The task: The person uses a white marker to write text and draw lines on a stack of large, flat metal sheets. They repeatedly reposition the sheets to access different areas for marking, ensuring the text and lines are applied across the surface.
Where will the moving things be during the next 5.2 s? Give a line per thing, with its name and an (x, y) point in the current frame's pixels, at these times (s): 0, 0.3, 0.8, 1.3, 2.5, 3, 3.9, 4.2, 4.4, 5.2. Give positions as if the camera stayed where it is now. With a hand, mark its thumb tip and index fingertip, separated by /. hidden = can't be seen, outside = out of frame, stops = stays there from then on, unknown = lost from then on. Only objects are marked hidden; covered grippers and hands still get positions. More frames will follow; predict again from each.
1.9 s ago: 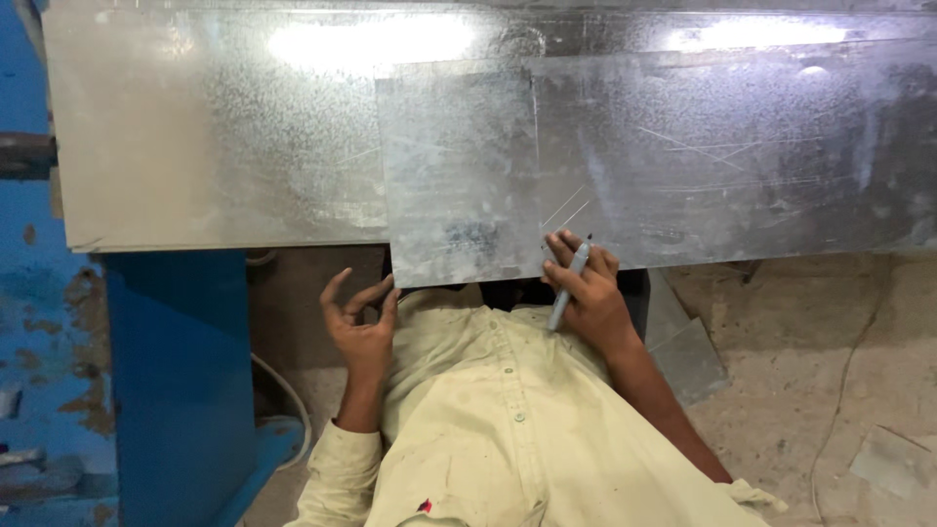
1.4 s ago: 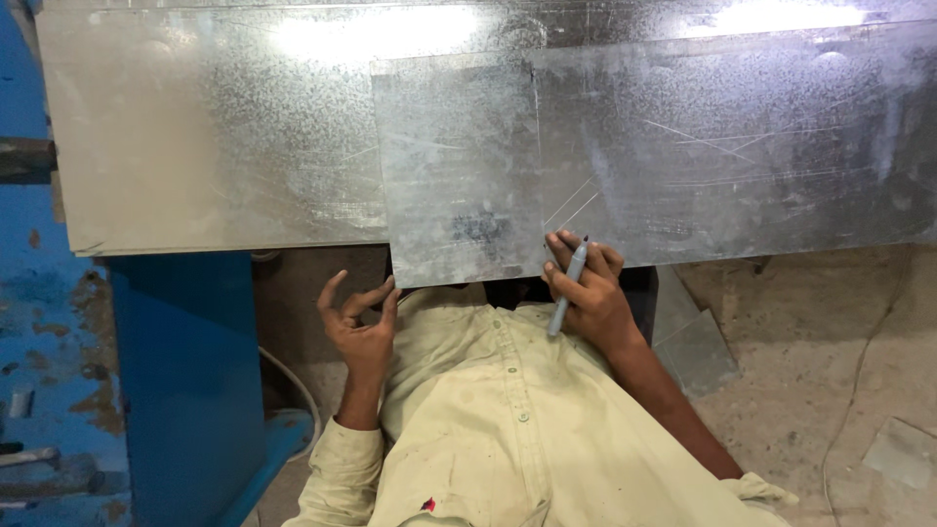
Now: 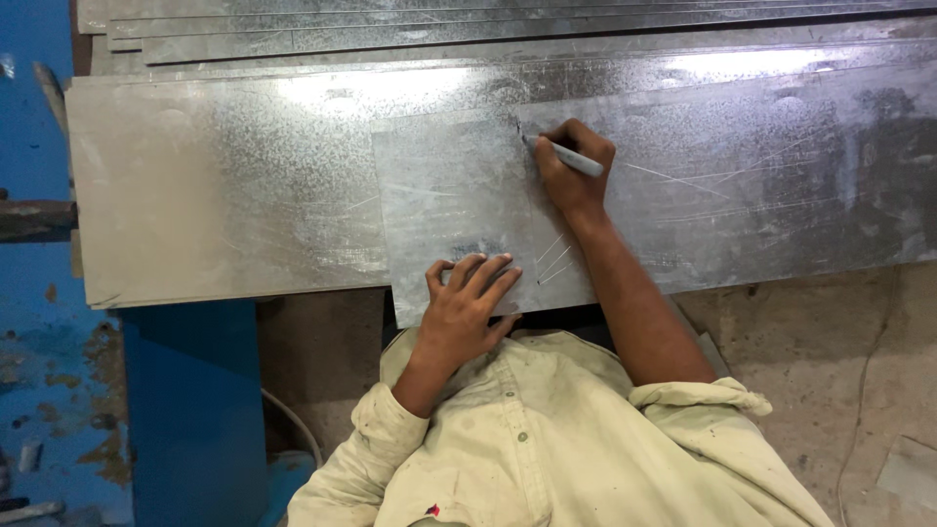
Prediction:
white marker pen: (568, 157) (571, 143) (569, 137) (573, 139) (575, 131) (573, 131) (589, 315) (581, 309) (581, 313) (756, 272)
long galvanized metal sheet: (666, 190) (666, 190) (666, 190) (666, 190) (666, 190) (666, 190) (666, 190) (666, 190) (666, 190) (640, 189)
left hand: (515, 318)/(515, 271) (514, 316)/(514, 270) (514, 314)/(513, 270) (515, 315)/(514, 270) (512, 314)/(514, 269) (515, 312)/(515, 268) (516, 306)/(515, 260) (516, 306)/(514, 261) (516, 305)/(514, 259) (431, 316)/(453, 325)
right hand: (542, 136)/(546, 138) (544, 131)/(552, 119) (536, 128)/(544, 119) (543, 124)/(549, 125) (546, 109)/(560, 131) (545, 108)/(555, 128) (564, 295)/(570, 286) (557, 287)/(565, 280) (558, 291)/(565, 285) (733, 268)/(749, 274)

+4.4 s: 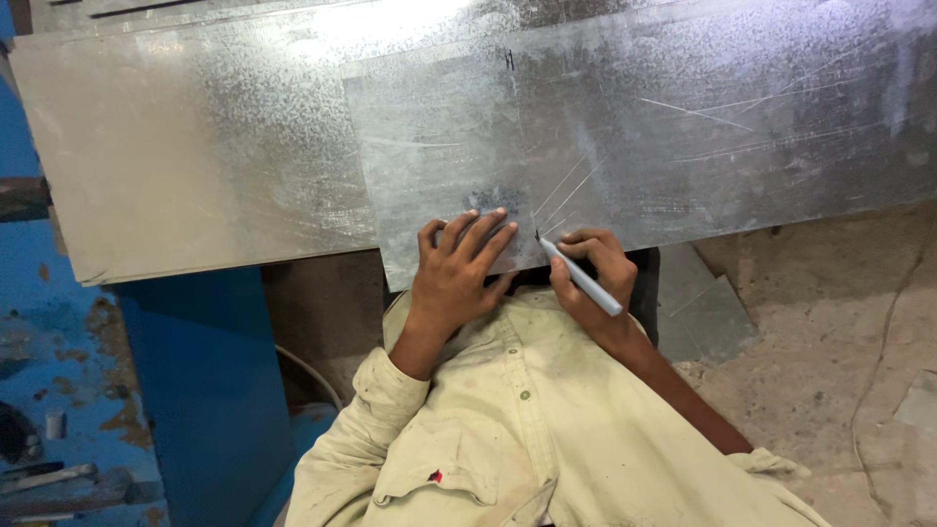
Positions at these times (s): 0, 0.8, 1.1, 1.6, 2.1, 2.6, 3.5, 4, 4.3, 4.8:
white marker pen: (581, 277) (770, 228) (738, 234) (648, 250) (593, 249) (574, 265) (552, 256) (552, 259) (600, 265) (597, 264)
small rectangular metal template: (444, 173) (444, 173) (435, 181) (334, 173) (328, 177) (500, 181) (491, 161) stops
long galvanized metal sheet: (654, 135) (645, 143) (646, 144) (577, 142) stops
left hand: (515, 272)/(510, 224) (430, 287)/(453, 295) (408, 280)/(431, 293) (252, 300)/(272, 307) (332, 197)/(268, 182) (429, 256)/(373, 199) (423, 281)/(413, 234) stops
right hand: (557, 255)/(564, 249) (746, 224)/(763, 230) (716, 218)/(726, 231) (619, 244)/(637, 238) (553, 253)/(567, 229) (535, 299)/(540, 239) (512, 274)/(520, 235) (516, 274)/(524, 235) (563, 266)/(567, 239) (564, 261)/(566, 242)

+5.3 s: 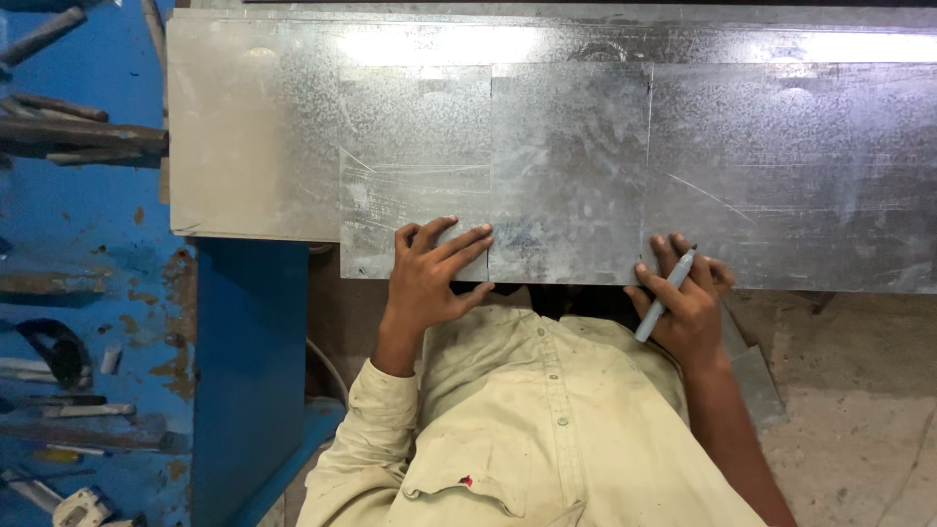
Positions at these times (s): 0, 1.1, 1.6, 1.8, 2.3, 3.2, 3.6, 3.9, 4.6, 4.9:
white marker pen: (666, 294) (664, 295) (672, 294) (686, 286) (663, 290) (767, 242) (692, 135) (695, 128) (698, 233) (688, 297)
left hand: (491, 282)/(490, 238) (490, 283)/(489, 236) (492, 274)/(491, 232) (491, 275)/(490, 232) (488, 276)/(488, 234) (517, 276)/(511, 218) (613, 292)/(621, 222) (612, 288)/(621, 224) (613, 284)/(623, 219) (614, 281)/(624, 216)
right hand: (628, 287)/(638, 269) (629, 287)/(640, 271) (638, 287)/(652, 269) (640, 288)/(656, 261) (636, 280)/(638, 269) (761, 232)/(734, 203) (670, 114)/(679, 123) (674, 102)/(681, 118) (685, 203)/(689, 206) (672, 267)/(676, 274)

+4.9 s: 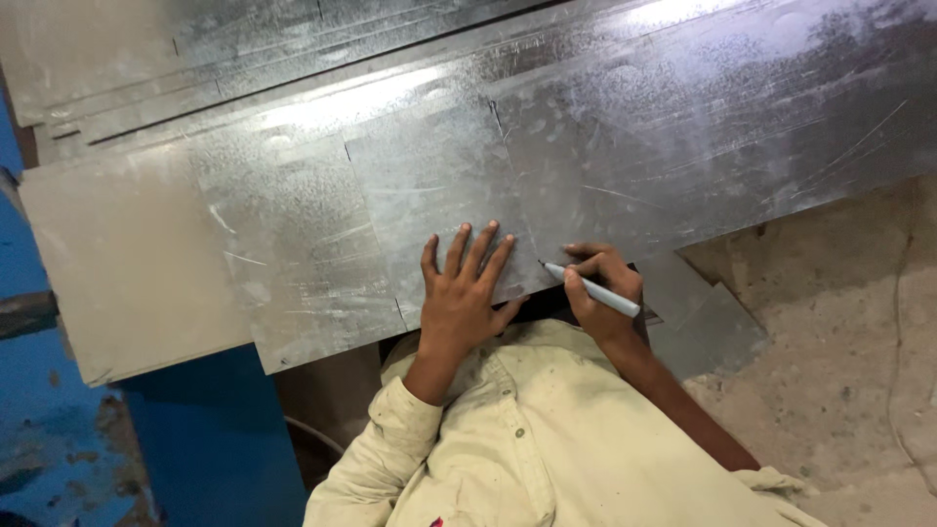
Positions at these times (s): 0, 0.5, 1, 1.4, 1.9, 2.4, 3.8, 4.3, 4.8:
white marker pen: (593, 290) (597, 297) (709, 233) (665, 253) (596, 274) (543, 280) (546, 294) (557, 302) (560, 307)
small rectangular metal template: (447, 214) (447, 214) (447, 214) (406, 219) (326, 251) (329, 251) (444, 217) (457, 209) (462, 210)
long galvanized metal sheet: (564, 179) (564, 179) (524, 184) (523, 174) (504, 194) (492, 193) stops
left hand: (523, 295)/(508, 234) (523, 297)/(503, 242) (385, 340)/(413, 343) (344, 323)/(361, 349) (285, 350)/(247, 360) (407, 249)/(355, 230) (431, 349)/(394, 275) (429, 337)/(387, 263) (435, 332)/(392, 265)
right hand: (569, 266)/(576, 271) (572, 270)/(578, 271) (682, 242)/(696, 226) (638, 226)/(656, 236) (557, 276)/(578, 263) (517, 290)/(519, 268) (508, 321)/(523, 276) (530, 299)/(536, 283) (526, 298)/(540, 289)

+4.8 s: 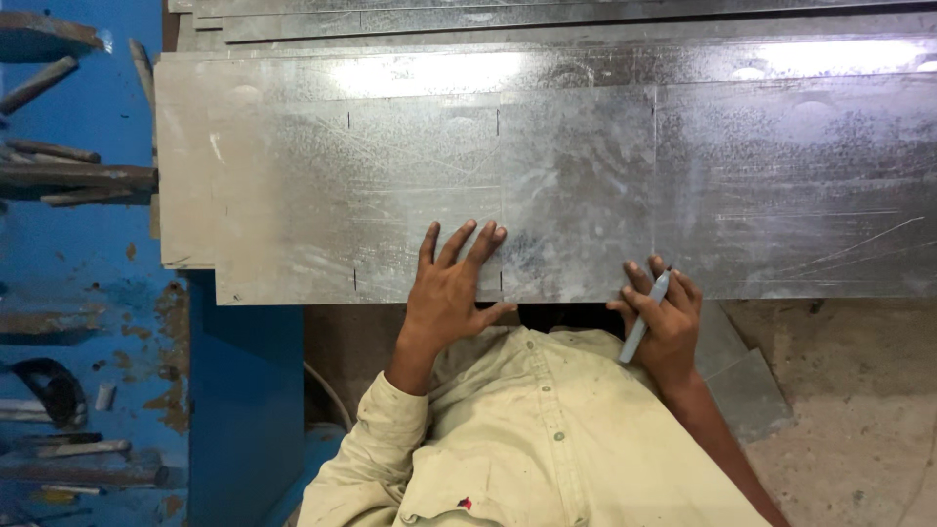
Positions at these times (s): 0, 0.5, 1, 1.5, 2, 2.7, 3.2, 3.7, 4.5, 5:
white marker pen: (646, 316) (643, 314) (643, 316) (645, 317) (649, 315) (666, 313) (677, 316) (738, 306) (703, 140) (703, 148)
left hand: (515, 307)/(498, 229) (515, 306)/(498, 229) (512, 304)/(498, 231) (513, 305)/(498, 231) (516, 301)/(502, 228) (508, 303)/(501, 229) (507, 298)/(500, 229) (517, 297)/(498, 216) (590, 293)/(629, 233) (594, 296)/(630, 230)
right hand: (611, 299)/(629, 294) (610, 298)/(627, 294) (610, 298)/(626, 298) (609, 299)/(627, 298) (615, 295)/(631, 295) (626, 300)/(646, 290) (646, 299)/(655, 294) (708, 290)/(713, 269) (676, 117)/(682, 127) (676, 121)/(687, 137)

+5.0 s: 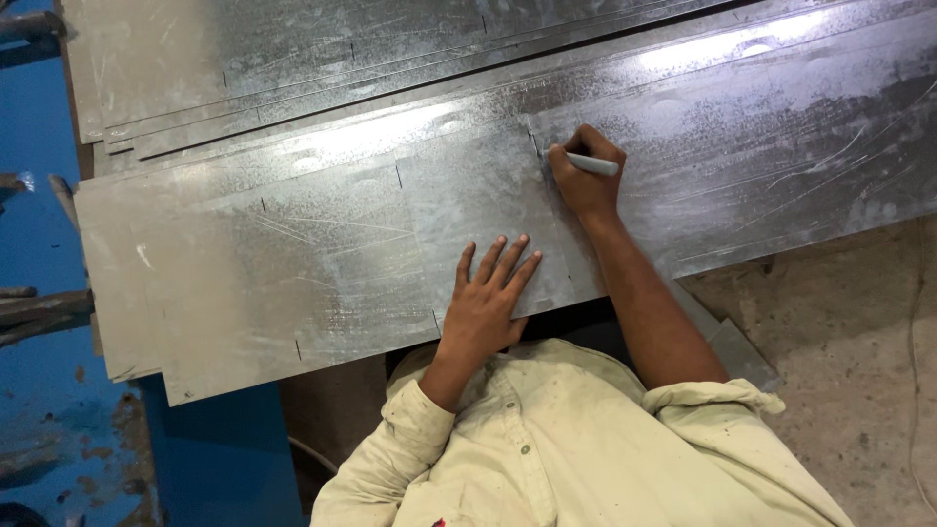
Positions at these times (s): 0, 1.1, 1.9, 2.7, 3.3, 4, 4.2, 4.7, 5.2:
white marker pen: (586, 162) (628, 308) (698, 277) (695, 273) (606, 315) (569, 311) (576, 310) (591, 310) (589, 303)
small rectangular metal template: (485, 224) (485, 224) (485, 224) (448, 240) (353, 257) (399, 257) (467, 248) (495, 242) (496, 234)
long galvanized metal sheet: (523, 214) (523, 214) (523, 214) (425, 232) (439, 234) (450, 240) stops
left hand: (525, 319)/(537, 252) (521, 314)/(540, 250) (525, 362)/(522, 333) (288, 367)/(285, 357) (210, 402)/(237, 396) (399, 268)/(342, 262) (451, 297)/(404, 268) (468, 358)/(436, 285) (467, 350)/(435, 274)
right hand: (555, 144)/(569, 156) (599, 284)/(604, 285) (669, 273)/(676, 241) (685, 269)/(689, 267) (582, 311)/(594, 303) (531, 326)/(538, 291) (543, 349)/(543, 285) (554, 333)/(565, 283) (553, 325)/(564, 276)

